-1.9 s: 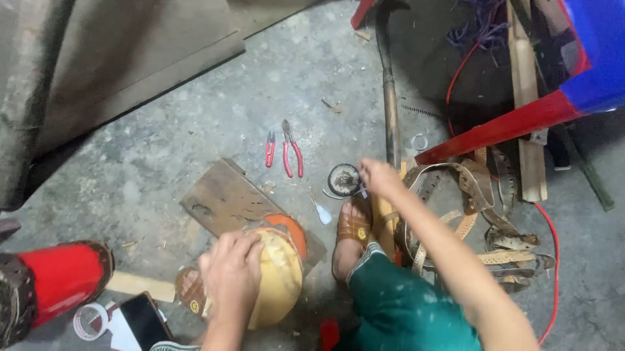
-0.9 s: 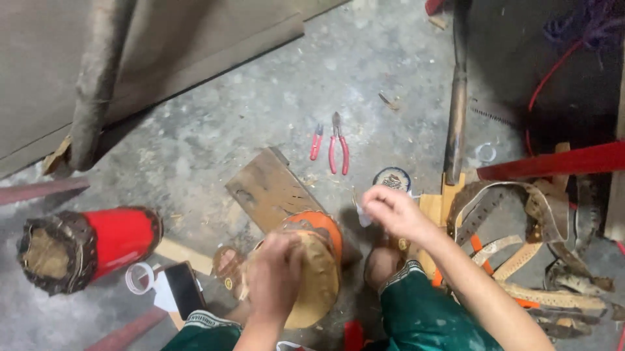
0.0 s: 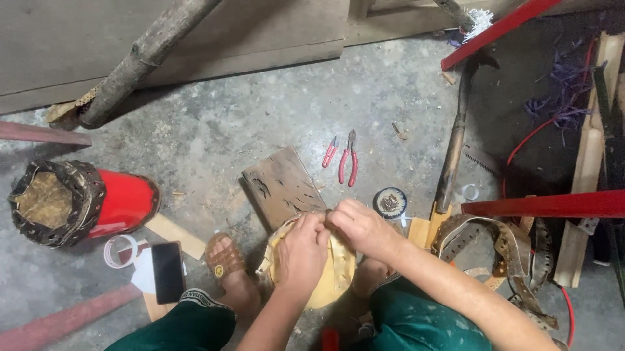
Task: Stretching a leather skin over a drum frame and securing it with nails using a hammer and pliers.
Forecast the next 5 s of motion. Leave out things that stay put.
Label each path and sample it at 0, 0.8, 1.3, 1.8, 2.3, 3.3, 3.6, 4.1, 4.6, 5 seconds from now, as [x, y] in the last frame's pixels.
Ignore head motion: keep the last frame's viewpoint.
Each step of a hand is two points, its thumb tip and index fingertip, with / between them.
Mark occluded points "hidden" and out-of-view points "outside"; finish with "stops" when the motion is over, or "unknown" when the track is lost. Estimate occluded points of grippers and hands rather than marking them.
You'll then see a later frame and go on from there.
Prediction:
claw hammer: hidden hidden hidden hidden hidden hidden hidden outside [488, 343] [566, 306]
orange drum with yellow leather skin: [314, 261] [316, 262] [314, 259] [316, 259] [316, 259] [312, 253] [295, 232] [276, 229] [312, 255] [309, 260]
left hand: [323, 233]/[323, 221] [323, 233]/[322, 224] [323, 235]/[323, 215] [322, 234]/[320, 223] [328, 231]/[329, 228] [305, 226]/[304, 222] [278, 205]/[274, 206] [263, 196]/[259, 194] [313, 220]/[314, 214] [321, 226]/[325, 226]
right hand: [335, 225]/[331, 221] [332, 226]/[330, 223] [348, 214]/[348, 215] [337, 217]/[339, 218] [327, 231]/[332, 231] [483, 296]/[480, 290] outside outside/[427, 335] [426, 334]/[435, 323] [548, 334]/[538, 317]

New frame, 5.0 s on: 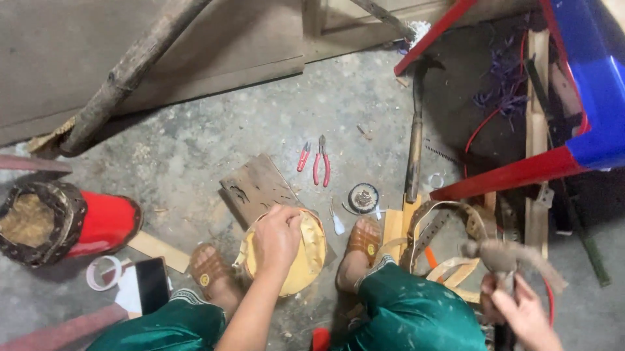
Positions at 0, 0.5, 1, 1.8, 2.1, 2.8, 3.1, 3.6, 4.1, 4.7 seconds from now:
claw hammer: [506, 268] [322, 227] [311, 223] [309, 223] [304, 222] [320, 223] [314, 222] [306, 219] [327, 214] [296, 225]
orange drum with yellow leather skin: [287, 251] [274, 251] [271, 250] [274, 249] [270, 250] [270, 250] [271, 248] [271, 246] [274, 248] [276, 248]
left hand: [296, 218]/[300, 218] [280, 219]/[292, 212] [284, 219]/[289, 212] [283, 215]/[297, 210] [288, 217]/[292, 215] [278, 216]/[294, 212] [276, 213]/[293, 210] [281, 214]/[288, 207] [284, 218]/[288, 209] [279, 214]/[288, 209]
right hand: [497, 294]/[487, 282] [320, 243]/[319, 213] [306, 243]/[305, 209] [300, 242]/[294, 206] [292, 238]/[285, 206] [307, 241]/[304, 220] [303, 241]/[301, 210] [303, 240]/[302, 205] [317, 236]/[321, 218] [287, 244]/[282, 208]

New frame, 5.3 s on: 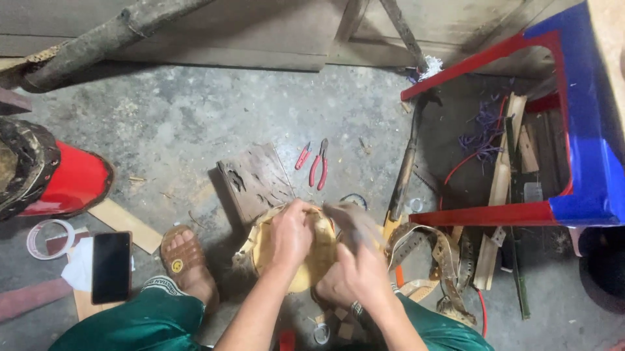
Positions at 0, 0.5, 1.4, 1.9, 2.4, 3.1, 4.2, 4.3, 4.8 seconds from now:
claw hammer: [352, 228] [338, 228] [336, 232] [389, 242] hidden hidden hidden hidden hidden
orange drum with yellow leather skin: [293, 250] [294, 251] [293, 252] [293, 250] [309, 262] [315, 262] [302, 245] [302, 243] [303, 240]
left hand: [306, 217]/[311, 211] [307, 219]/[313, 210] [301, 217]/[306, 212] [304, 221]/[305, 211] [293, 246]/[282, 220] [285, 235]/[281, 242] [262, 237]/[262, 239] stops
right hand: [344, 252]/[334, 210] [333, 246]/[338, 218] [336, 252]/[334, 215] [378, 269]/[373, 231] [519, 335]/[521, 337] [476, 275]/[478, 254] [278, 212]/[282, 206] stops

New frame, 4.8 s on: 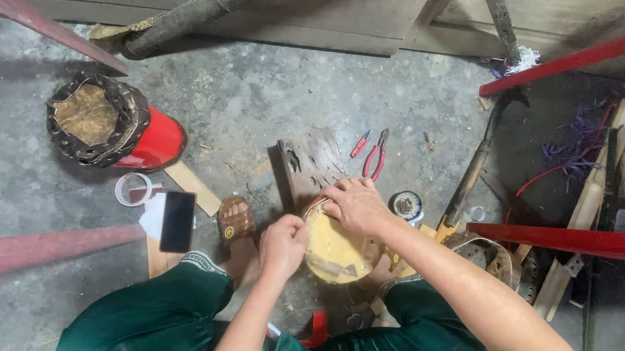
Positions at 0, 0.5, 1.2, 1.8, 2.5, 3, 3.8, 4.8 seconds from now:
orange drum with yellow leather skin: [342, 240] [341, 239] [348, 247] [329, 246] [360, 262] [359, 262] [345, 265] [343, 264]
left hand: [304, 231]/[305, 232] [309, 231]/[318, 215] [311, 237]/[318, 222] [297, 242]/[300, 228] [333, 235]/[325, 239] [334, 235]/[331, 233] [323, 236]/[323, 221] [321, 233]/[324, 222]
right hand: [320, 207]/[326, 199] [321, 205]/[325, 197] [505, 189]/[501, 168] [412, 221]/[411, 217] [423, 215]/[422, 213] [381, 237]/[378, 239] [326, 226]/[331, 228] [319, 229]/[325, 224]

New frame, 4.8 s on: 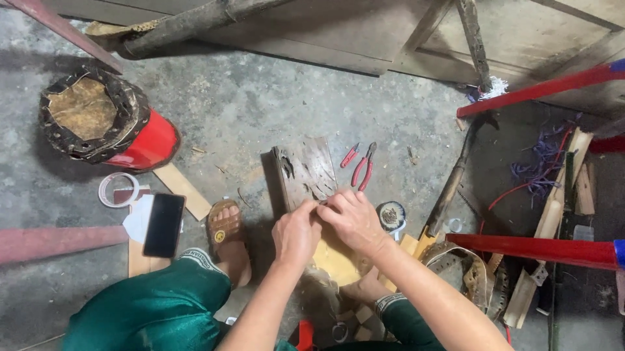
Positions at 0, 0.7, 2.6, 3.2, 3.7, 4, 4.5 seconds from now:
claw hammer: hidden hidden outside [378, 311] [349, 235] [338, 232] [348, 237]
orange drum with yellow leather skin: [336, 248] [337, 250] [274, 221] [341, 239] [328, 235] stops
left hand: [316, 220]/[319, 210] [315, 218]/[318, 211] [247, 194]/[243, 191] [319, 211]/[317, 207] [305, 209]/[310, 206] [303, 212]/[308, 204] [303, 214]/[308, 207]
right hand: [317, 213]/[321, 210] [322, 211]/[332, 209] outside [496, 350]/[503, 337] [346, 275]/[362, 238] [336, 266]/[353, 233] [338, 274]/[356, 242]

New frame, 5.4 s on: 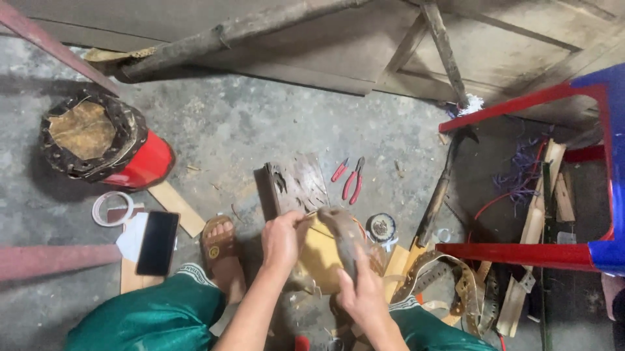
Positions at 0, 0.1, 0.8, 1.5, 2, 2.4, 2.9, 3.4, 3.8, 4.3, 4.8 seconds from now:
claw hammer: [347, 242] [355, 241] [347, 246] [333, 243] [336, 242] [363, 238] [341, 238] [334, 242] [338, 244] [360, 245] [341, 239]
right hand: [342, 275]/[357, 245] [348, 275]/[365, 244] [343, 280]/[358, 251] [333, 279]/[344, 250] [337, 275]/[350, 245] [355, 274]/[372, 241] [339, 275]/[351, 242] [338, 274]/[349, 249] [340, 280]/[349, 249] [352, 284]/[370, 253] [343, 270]/[353, 238]

